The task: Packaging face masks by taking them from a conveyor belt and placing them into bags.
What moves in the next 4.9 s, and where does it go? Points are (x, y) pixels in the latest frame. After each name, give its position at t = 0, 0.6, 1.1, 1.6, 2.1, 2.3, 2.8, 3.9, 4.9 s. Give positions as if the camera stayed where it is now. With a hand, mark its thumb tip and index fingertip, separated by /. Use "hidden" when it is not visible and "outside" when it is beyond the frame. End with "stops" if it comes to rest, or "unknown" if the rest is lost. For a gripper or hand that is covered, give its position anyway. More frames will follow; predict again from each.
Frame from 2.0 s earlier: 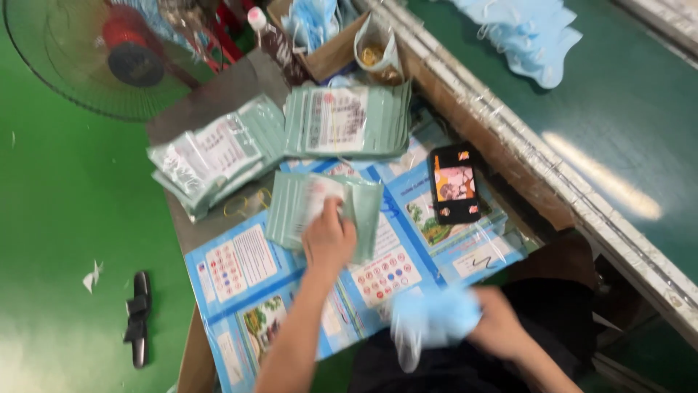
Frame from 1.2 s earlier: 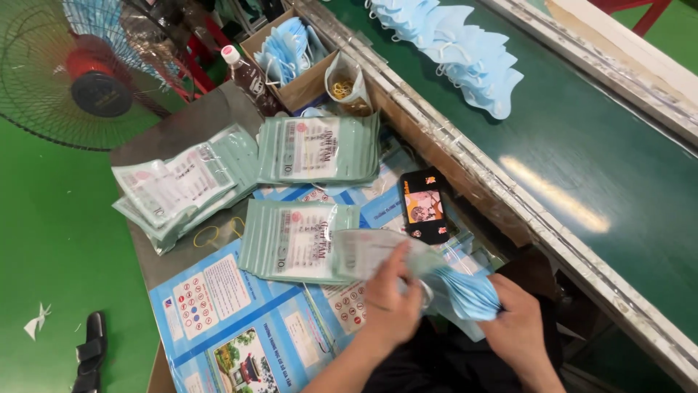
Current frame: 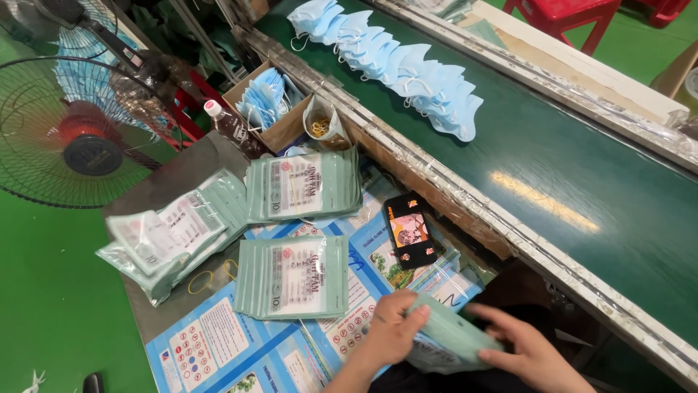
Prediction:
stack of blue face masks: (445, 341) outside hidden hidden hidden hidden hidden hidden hidden
green printed plastic bag: (447, 336) (696, 327) hidden hidden hidden hidden hidden hidden hidden
stack of blue face masks: (438, 93) (438, 93) (554, 166) (439, 235) (392, 312) (400, 301) (408, 324) (444, 291) (420, 294)
green printed plastic bag: (305, 276) (305, 276) (305, 276) (305, 276) (305, 276) (305, 276) (305, 276) (382, 292) (415, 295)
left hand: (427, 310)/(424, 314) (465, 165)/(448, 90) (565, 227)/(575, 161) (419, 245)/(419, 227) (379, 349)/(365, 288) (383, 333)/(384, 269) (389, 330)/(385, 283) (390, 306)/(397, 285) (454, 343)/(443, 282)
right hand: (476, 351)/(466, 315) (678, 386)/(674, 388) unknown

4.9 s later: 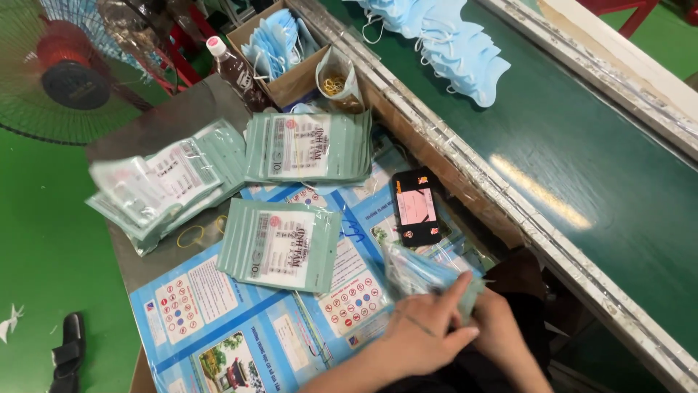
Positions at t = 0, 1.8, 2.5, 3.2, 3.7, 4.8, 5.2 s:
stack of blue face masks: (464, 58) (554, 106) (354, 289) (377, 291) (401, 297) (412, 289) (406, 282)
left hand: (466, 333)/(463, 270) (553, 151)/(563, 120) (337, 312)/(331, 290) (369, 326)/(357, 260) (388, 322)/(388, 261) (404, 310)/(411, 266) (404, 303)/(403, 261)

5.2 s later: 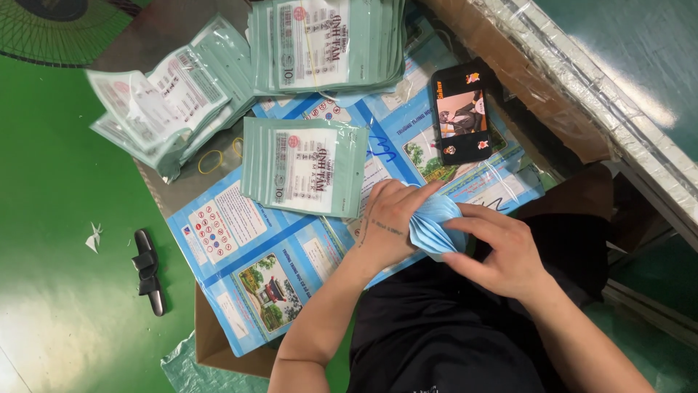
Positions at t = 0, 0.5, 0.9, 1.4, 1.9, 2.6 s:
stack of blue face masks: (436, 226) (449, 249) (507, 270) (511, 311) (513, 221) (535, 248)
green printed plastic bag: (316, 169) (316, 169) (316, 169) (312, 184) (371, 181) (447, 201)
single blue face mask: hidden (453, 234) (351, 33) (353, 12) stops
left hand: (440, 228)/(439, 181) (438, 238)/(451, 188) (338, 34)/(318, 29) (351, 184)/(342, 172) (394, 203)/(390, 171) (487, 220)/(491, 187)
right hand: (448, 250)/(450, 223) (459, 241)/(449, 227) (524, 269)/(515, 262) (525, 328)/(519, 305) (511, 253)/(506, 241) (546, 257)/(556, 240)

